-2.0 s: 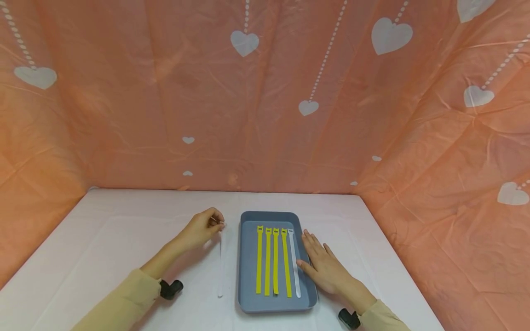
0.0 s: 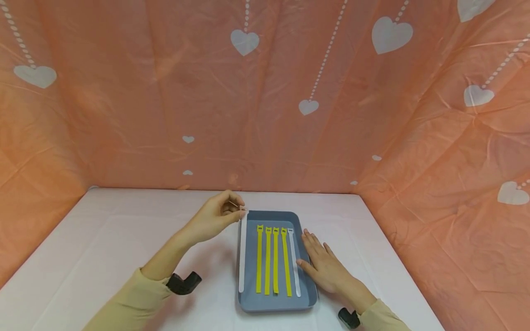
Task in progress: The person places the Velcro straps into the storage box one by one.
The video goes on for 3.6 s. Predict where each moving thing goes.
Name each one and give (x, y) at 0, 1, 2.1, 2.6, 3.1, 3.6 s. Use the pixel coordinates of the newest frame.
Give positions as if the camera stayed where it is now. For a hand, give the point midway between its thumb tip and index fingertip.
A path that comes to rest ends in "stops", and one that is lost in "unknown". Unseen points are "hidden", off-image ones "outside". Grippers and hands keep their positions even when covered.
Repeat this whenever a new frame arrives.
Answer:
left hand: (240, 211) (250, 219) (249, 223) stops

